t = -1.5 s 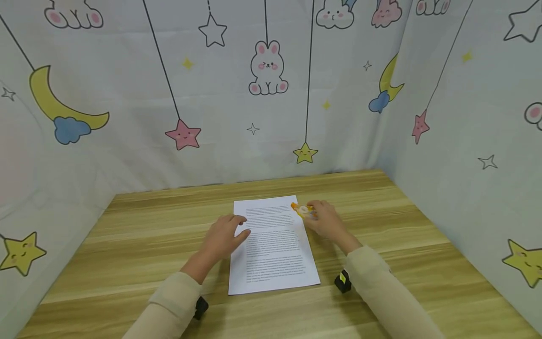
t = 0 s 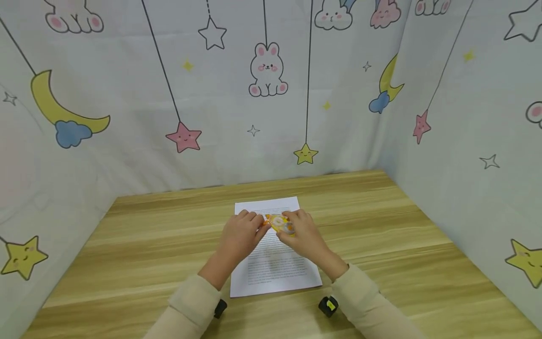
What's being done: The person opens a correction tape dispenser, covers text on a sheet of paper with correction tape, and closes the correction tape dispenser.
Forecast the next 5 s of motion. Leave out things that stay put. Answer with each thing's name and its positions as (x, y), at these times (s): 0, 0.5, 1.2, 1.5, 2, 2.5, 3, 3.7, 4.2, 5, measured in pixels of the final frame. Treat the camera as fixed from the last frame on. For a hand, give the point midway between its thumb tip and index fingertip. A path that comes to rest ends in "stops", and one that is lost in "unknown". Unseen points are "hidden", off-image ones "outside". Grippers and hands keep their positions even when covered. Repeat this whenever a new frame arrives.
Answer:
orange and yellow correction tape dispenser: (279, 223) (280, 226) (284, 217) (283, 212) (277, 211) (274, 212) stops
left hand: (260, 226) (265, 231) (275, 250) (277, 254) (279, 259) stops
right hand: (275, 223) (272, 225) (280, 215) (279, 211) (273, 209) (269, 209) stops

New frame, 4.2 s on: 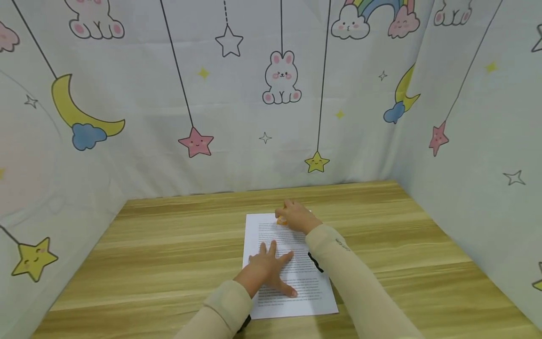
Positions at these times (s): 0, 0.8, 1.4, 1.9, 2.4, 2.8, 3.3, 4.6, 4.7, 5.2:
orange and yellow correction tape dispenser: (282, 219) (283, 220) (285, 220) (288, 220) (291, 220) (295, 220) (299, 220) (307, 216) (307, 216) (305, 223)
right hand: (276, 218) (276, 218) (280, 218) (282, 217) (286, 218) (289, 217) (293, 217) (302, 212) (302, 213) (300, 220)

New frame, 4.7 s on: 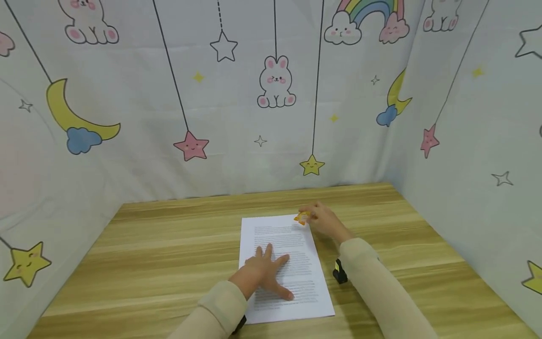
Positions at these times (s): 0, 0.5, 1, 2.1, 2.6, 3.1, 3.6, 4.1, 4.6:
orange and yellow correction tape dispenser: (302, 218) (301, 225) (299, 224) (287, 225) stops
right hand: (297, 215) (295, 222) (293, 220) (280, 222) stops

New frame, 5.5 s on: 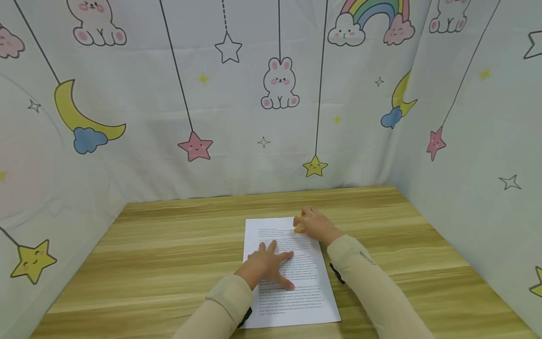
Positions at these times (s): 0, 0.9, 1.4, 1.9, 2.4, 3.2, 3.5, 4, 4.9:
orange and yellow correction tape dispenser: (300, 228) (310, 227) (311, 227) (316, 225) (318, 225) (300, 226) (295, 228) (278, 226) (265, 229)
right hand: (293, 226) (303, 225) (305, 225) (311, 222) (311, 222) (295, 224) (289, 224) (273, 222) (259, 227)

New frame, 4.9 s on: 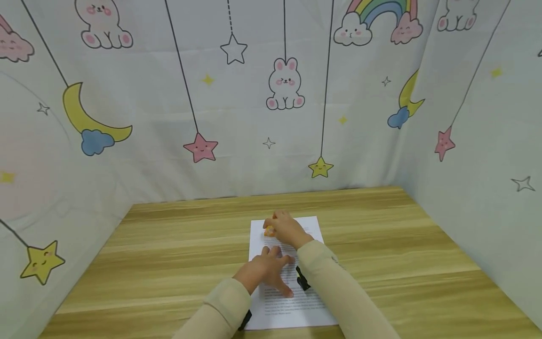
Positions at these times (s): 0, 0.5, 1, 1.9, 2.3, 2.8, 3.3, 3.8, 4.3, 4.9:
orange and yellow correction tape dispenser: (270, 231) (268, 232) (269, 232) (271, 232) (273, 231) (277, 231) (279, 231) (283, 231) (285, 231) (290, 230)
right hand: (264, 228) (262, 229) (262, 229) (265, 230) (268, 230) (270, 229) (274, 229) (277, 228) (280, 228) (284, 229)

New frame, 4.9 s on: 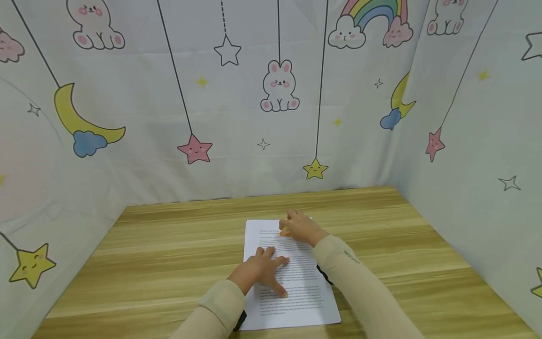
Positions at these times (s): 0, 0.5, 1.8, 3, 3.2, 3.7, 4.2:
orange and yellow correction tape dispenser: (285, 231) (290, 231) (294, 223) (292, 231) (290, 232) (288, 232) (285, 233)
right hand: (279, 229) (283, 229) (289, 221) (285, 228) (284, 228) stops

